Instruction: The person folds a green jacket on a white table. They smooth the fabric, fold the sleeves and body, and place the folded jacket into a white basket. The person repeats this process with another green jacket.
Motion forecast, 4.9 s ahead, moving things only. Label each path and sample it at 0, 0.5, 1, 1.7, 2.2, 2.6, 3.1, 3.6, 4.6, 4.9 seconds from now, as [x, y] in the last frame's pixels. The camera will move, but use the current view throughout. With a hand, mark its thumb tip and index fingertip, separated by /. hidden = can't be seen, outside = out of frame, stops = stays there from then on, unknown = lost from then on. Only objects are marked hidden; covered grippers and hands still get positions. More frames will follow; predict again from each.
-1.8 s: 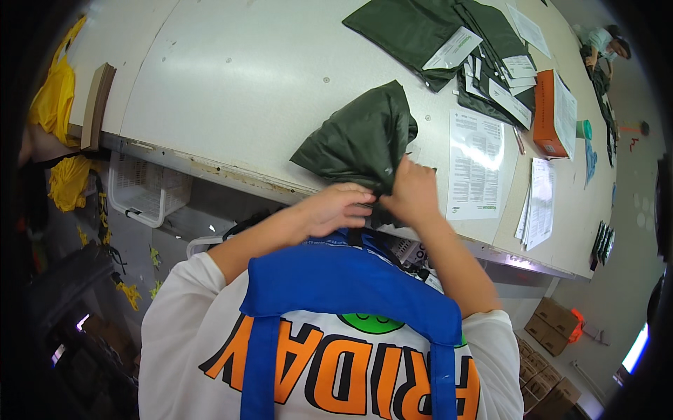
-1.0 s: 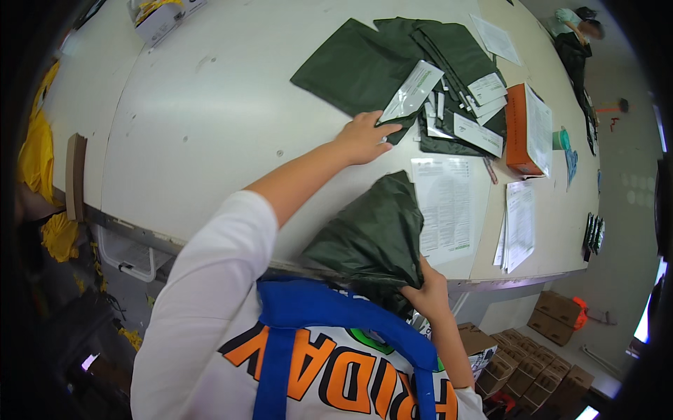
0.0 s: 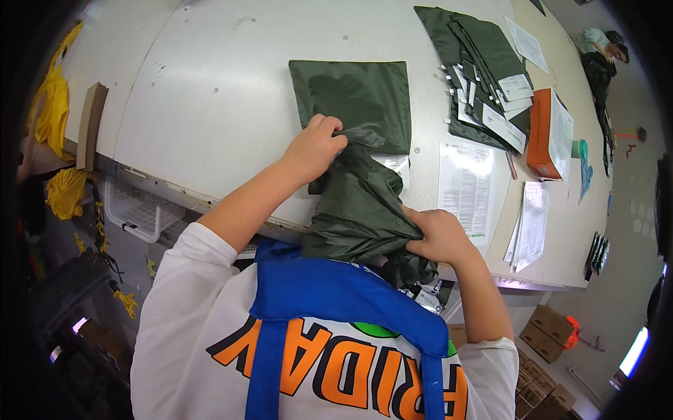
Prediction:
dark green jacket: [363, 215] [382, 204] [350, 244] [395, 180] [369, 190] [362, 220] [348, 243] [373, 214] [356, 206] [352, 213]
green fabric pouch with label: [355, 105] [327, 106] [297, 134] [290, 129] [295, 105] [295, 132] [296, 144] [378, 107] [361, 149] [354, 155]
left hand: [328, 147]/[346, 135] [310, 172]/[329, 160] [316, 227]/[340, 214] [298, 184]/[314, 167] [282, 175]/[302, 160] [331, 213]/[332, 204] [378, 191]/[381, 186] [340, 177]/[324, 138] [324, 205]/[339, 194] [349, 226]/[344, 187]
right hand: [414, 244]/[402, 204] [420, 240]/[423, 200] [394, 276]/[401, 213] [424, 216]/[428, 184] [393, 208]/[398, 178] [371, 215]/[384, 186] [366, 219]/[378, 197] [397, 187]/[396, 165] [388, 178]/[391, 170] [374, 192]/[374, 192]

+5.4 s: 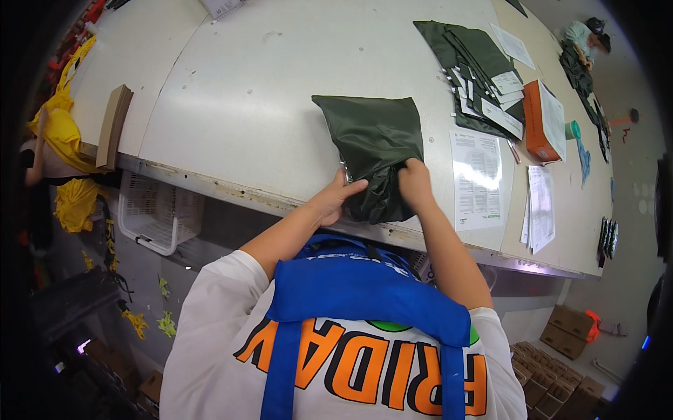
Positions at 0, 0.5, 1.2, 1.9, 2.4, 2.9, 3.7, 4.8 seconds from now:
dark green jacket: [381, 195] [374, 189] [361, 188] [381, 195] [379, 184] [371, 183] stops
green fabric pouch with label: [373, 136] [378, 131] [375, 129] [379, 136] [371, 127] [375, 124] [381, 142] [390, 200]
left hand: [368, 184]/[358, 167] [354, 189]/[336, 159] [342, 166]/[336, 166] [357, 189]/[338, 156] [365, 181]/[340, 150] [360, 173]/[337, 146] [362, 208]/[369, 185] [352, 168]/[357, 157]
right hand: [399, 166]/[396, 170] [382, 166]/[385, 164] [352, 173]/[368, 166] [381, 156]/[393, 135] [354, 139]/[361, 116] [379, 168]/[397, 157] [423, 184]/[425, 175] [380, 168]/[375, 135]

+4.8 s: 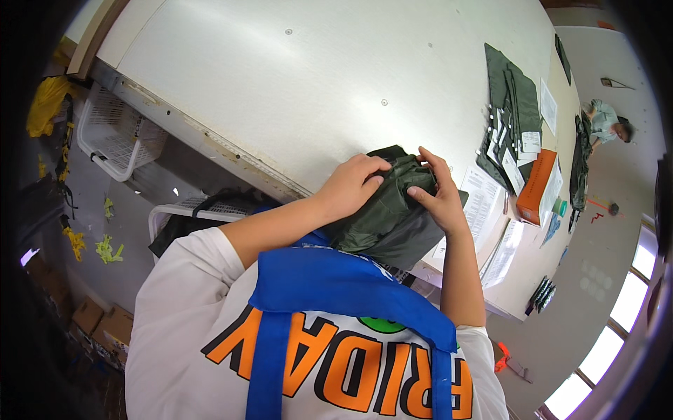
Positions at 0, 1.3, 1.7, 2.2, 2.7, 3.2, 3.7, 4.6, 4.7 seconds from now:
dark green jacket: [387, 199] [398, 206] [397, 216] [395, 212] [382, 205] [427, 176] [424, 172] [412, 165] [414, 161]
green fabric pouch with label: [405, 229] [414, 237] [412, 224] [413, 220] [410, 208] [434, 201] [431, 198] stops
left hand: [378, 177]/[386, 166] [382, 175]/[378, 174] [405, 177]/[402, 173] [401, 173]/[399, 170] [359, 183]/[357, 178] [393, 164]/[391, 160] [391, 175]/[383, 161] [376, 182]/[388, 169] [375, 180]/[389, 164]
right hand: [408, 192]/[417, 155] [428, 214]/[426, 190] [423, 187]/[418, 176] [414, 172]/[412, 163] [408, 193]/[427, 171] [431, 202]/[443, 189] [427, 199]/[439, 188] [406, 185]/[411, 173] [406, 185]/[412, 171]

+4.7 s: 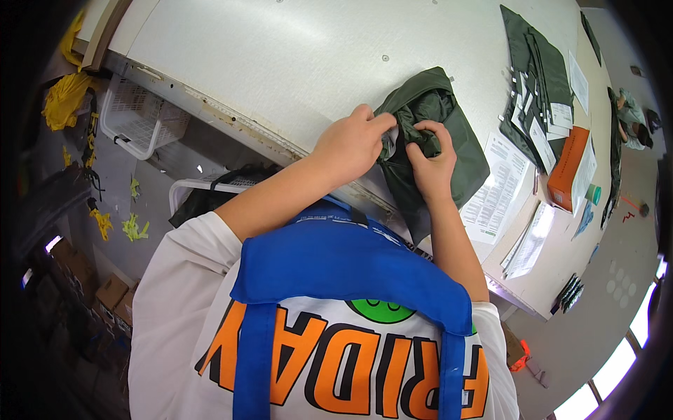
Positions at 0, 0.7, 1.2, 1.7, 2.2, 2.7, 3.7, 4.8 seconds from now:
dark green jacket: [423, 121] [409, 119] [402, 113] [410, 102] hidden hidden hidden hidden
green fabric pouch with label: [436, 155] [431, 153] [428, 146] [425, 145] [419, 151] [426, 146] [429, 154] [419, 140]
left hand: [374, 138]/[390, 120] [366, 139]/[365, 123] [362, 145]/[360, 121] [380, 146]/[380, 119] [400, 103]/[394, 100] [409, 118]/[403, 110] [410, 121]/[409, 115] [394, 150]/[408, 108]
right hand: [412, 145]/[417, 129] [382, 152]/[382, 128] [377, 146]/[394, 96] [383, 144]/[385, 110] [395, 114]/[402, 95] [393, 141]/[417, 109] [377, 192]/[377, 187] [421, 142]/[454, 127]

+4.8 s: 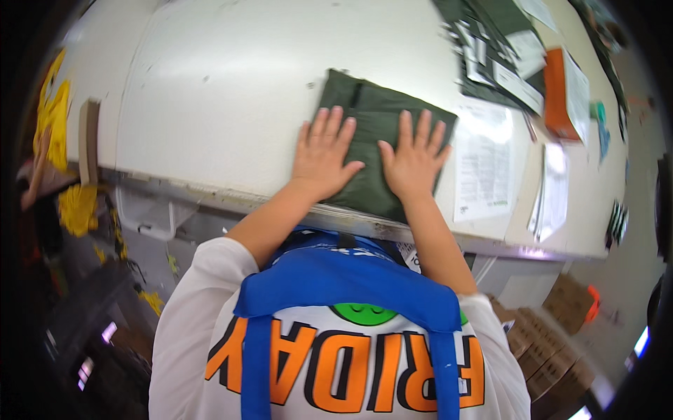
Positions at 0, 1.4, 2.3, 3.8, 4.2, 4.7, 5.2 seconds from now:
dark green hooded jacket: hidden [265, 303] [276, 298] [244, 369] [212, 365] [125, 301] [95, 365]
left hand: [357, 165]/[350, 121] [311, 281]/[310, 278] [281, 281]/[280, 282] [295, 401]/[288, 404] outside [273, 341]/[277, 331] [135, 339]/[117, 317]
right hand: [380, 145]/[405, 116] [423, 243]/[417, 236] [322, 205]/[313, 181] [173, 295]/[165, 278] [133, 297]/[121, 271] [92, 317]/[75, 274] unknown

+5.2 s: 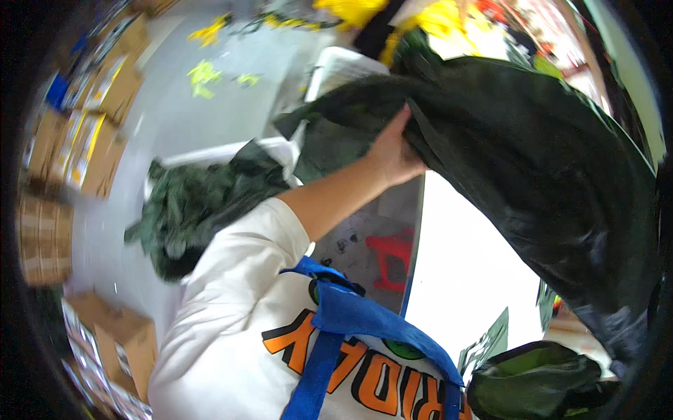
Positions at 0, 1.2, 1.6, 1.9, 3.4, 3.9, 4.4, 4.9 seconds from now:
dark green hooded jacket: [526, 157] [498, 262] [505, 265] [504, 272] [498, 268] [498, 272] [488, 276] [490, 272]
left hand: [406, 105]/[440, 116] [477, 249]/[474, 247] [456, 276]/[460, 272] [443, 297]/[445, 310] [436, 274]/[429, 274] [463, 261]/[464, 276] [447, 267]/[443, 278] [423, 278]/[428, 275]
right hand: [583, 313]/[586, 298] [478, 277]/[482, 294] [475, 341]/[469, 346] [466, 329]/[457, 342] [466, 317]/[469, 303] [435, 328]/[447, 333] [425, 305]/[425, 299] [429, 332]/[443, 323]

